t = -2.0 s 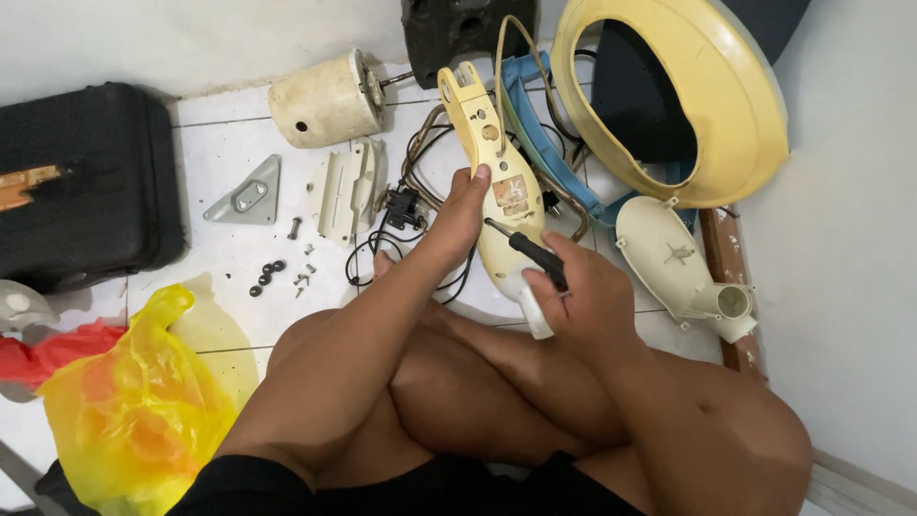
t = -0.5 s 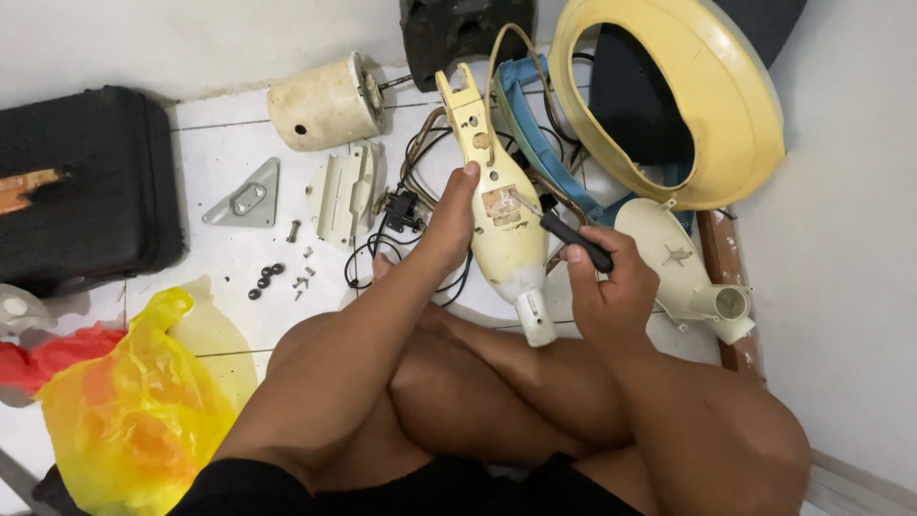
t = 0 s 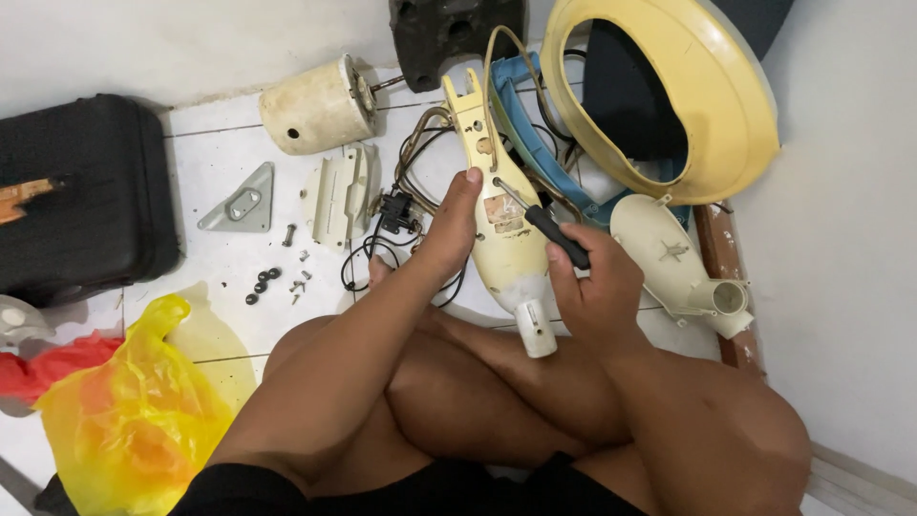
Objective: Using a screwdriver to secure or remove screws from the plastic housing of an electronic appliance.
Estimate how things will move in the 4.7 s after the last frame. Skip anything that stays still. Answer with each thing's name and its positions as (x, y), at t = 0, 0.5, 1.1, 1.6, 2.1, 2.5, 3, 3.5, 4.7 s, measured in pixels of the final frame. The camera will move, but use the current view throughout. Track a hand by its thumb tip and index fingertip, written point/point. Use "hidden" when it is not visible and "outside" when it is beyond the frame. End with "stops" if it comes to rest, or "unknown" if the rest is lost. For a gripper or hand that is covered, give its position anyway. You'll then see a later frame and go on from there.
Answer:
pale yellow plastic fan neck housing: (502, 212) (497, 207) (491, 202) (493, 207) (497, 210) (490, 212) (482, 201) stops
black-handled screwdriver: (547, 226) (535, 218) (548, 211) (541, 218) (553, 228) (575, 237) (566, 234) stops
left hand: (473, 167)/(491, 182) (479, 172)/(488, 178) (484, 172)/(482, 172) (482, 174)/(481, 180) (468, 163)/(480, 174) (457, 159)/(475, 166) (433, 156)/(461, 160) (439, 155)/(464, 168) (450, 156)/(468, 173)
right hand: (550, 249)/(562, 228) (532, 232)/(544, 214) (568, 212)/(555, 240) (550, 233)/(558, 220) (556, 247)/(570, 225) (574, 253)/(592, 233) (572, 252)/(582, 235) (562, 239)/(578, 238) (555, 254)/(564, 229)

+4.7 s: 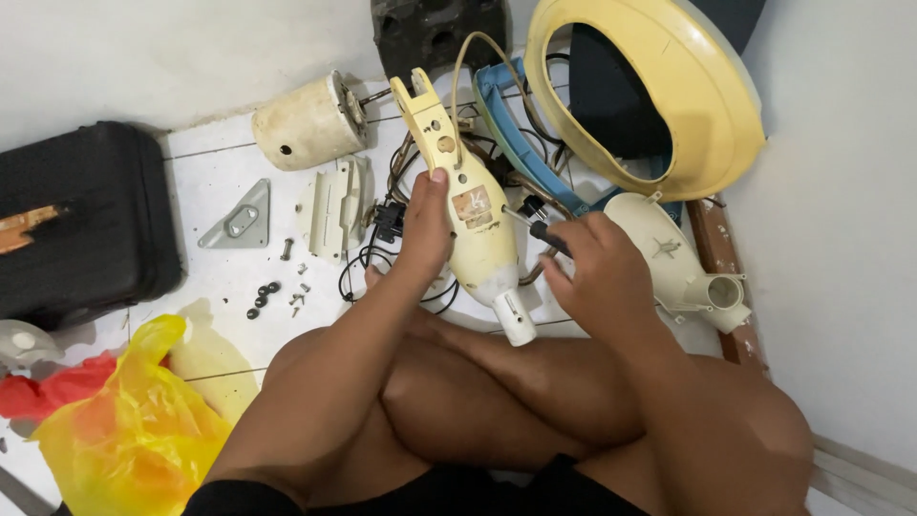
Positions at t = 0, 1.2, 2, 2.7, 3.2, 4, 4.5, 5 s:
pale yellow plastic fan neck housing: (470, 211) (482, 222) (483, 224) (474, 214) (477, 213) (484, 213) (478, 214) (475, 211)
black-handled screwdriver: (550, 236) (494, 331) (495, 352) (648, 225) (589, 237) (559, 245) (554, 242) (552, 232)
right hand: (544, 257)/(552, 233) (513, 286)/(526, 252) (501, 360)/(500, 357) (614, 227)/(616, 209) (570, 240)/(568, 228) (544, 240)/(550, 232) (538, 245)/(542, 224) (558, 243)/(576, 230)

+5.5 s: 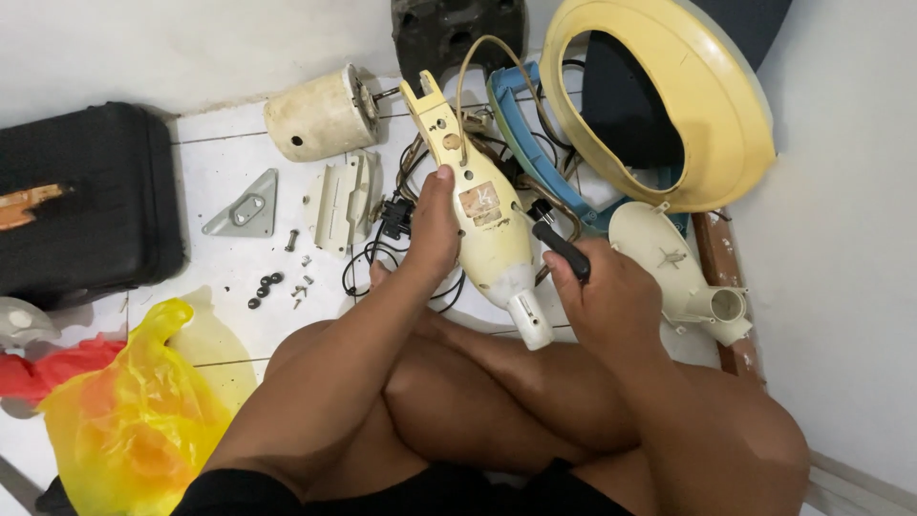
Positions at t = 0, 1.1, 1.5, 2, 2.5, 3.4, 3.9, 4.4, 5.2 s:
pale yellow plastic fan neck housing: (483, 209) (486, 215) (486, 215) (487, 216) (486, 215) (493, 219) (497, 233) (505, 234) (507, 236)
black-handled screwdriver: (553, 241) (559, 237) (558, 237) (563, 246) (563, 242) (583, 232) (538, 232) (547, 224) (549, 230)
left hand: (441, 164)/(465, 180) (459, 158)/(472, 170) (457, 157)/(473, 172) (457, 159)/(478, 177) (455, 161)/(476, 179) (467, 174)/(480, 190) (479, 180)/(490, 195) (491, 189)/(492, 199) (497, 198)/(491, 209)
right hand: (551, 254)/(577, 259) (563, 250)/(583, 229) (563, 247)/(580, 226) (569, 250)/(582, 231) (564, 250)/(590, 228) (593, 245)/(601, 235) (537, 239)/(544, 230) (547, 228)/(558, 226) (550, 232)/(565, 241)

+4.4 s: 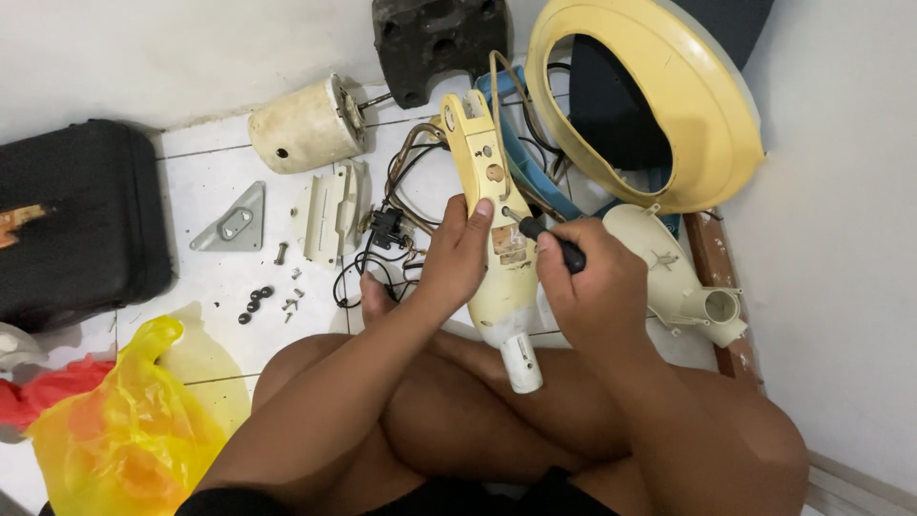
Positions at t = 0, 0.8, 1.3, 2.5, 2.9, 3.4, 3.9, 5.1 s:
right hand: (543, 240)/(554, 236) (545, 243)/(561, 251) (527, 255)/(551, 232) (543, 249)/(577, 269) (526, 252)/(565, 228) (542, 252)/(554, 239) (552, 243)/(575, 242) (543, 248)/(564, 262)

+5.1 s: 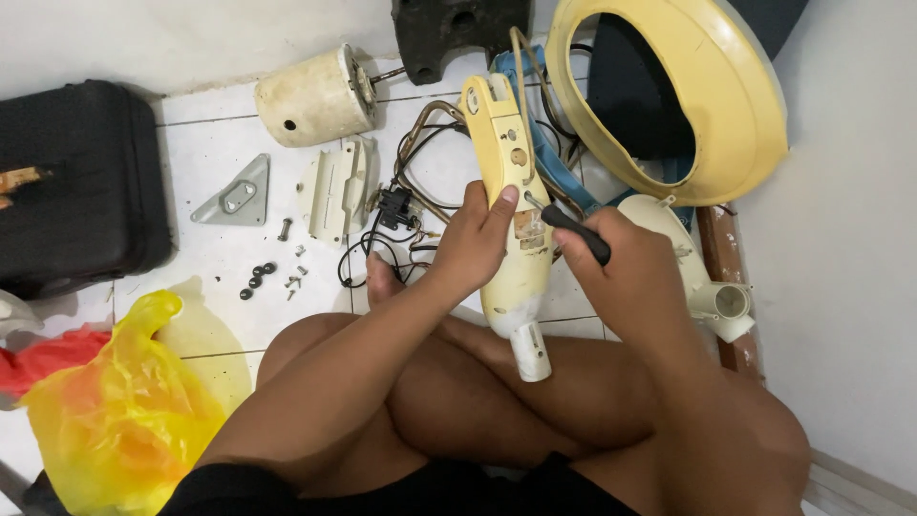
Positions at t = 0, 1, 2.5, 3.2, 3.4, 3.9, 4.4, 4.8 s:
right hand: (562, 233)/(582, 248) (561, 230)/(596, 215) (564, 238)/(577, 223) (556, 240)/(602, 219) (586, 229)/(593, 259) (582, 227)/(601, 236) (580, 232)/(592, 230) (577, 238)/(593, 223)

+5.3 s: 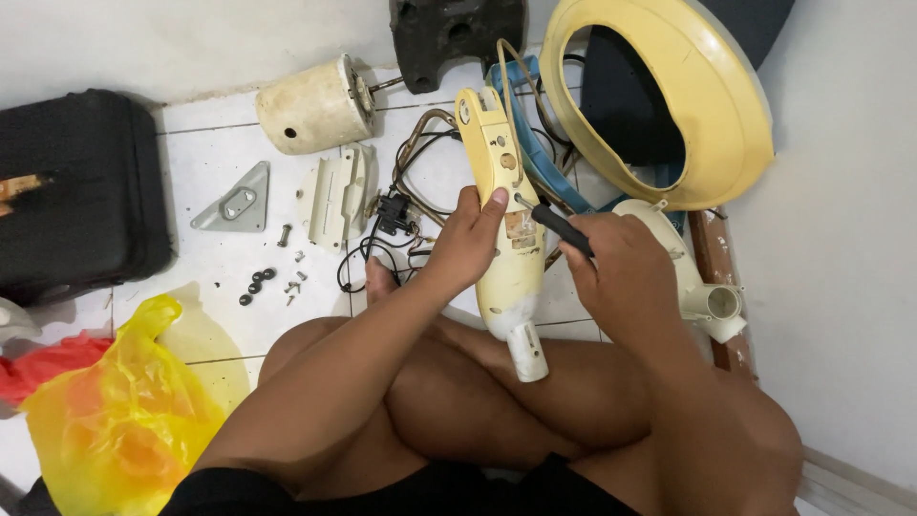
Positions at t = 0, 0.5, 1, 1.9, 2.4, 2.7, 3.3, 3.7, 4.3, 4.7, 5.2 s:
right hand: (564, 241)/(572, 222) (563, 239)/(575, 223) (563, 236)/(573, 224) (563, 246)/(594, 238) (573, 236)/(587, 216) (566, 238)/(588, 241) (565, 238)/(580, 231) (565, 240)/(593, 237) (571, 235)/(593, 242) (563, 240)/(585, 215) (566, 236)/(587, 239)

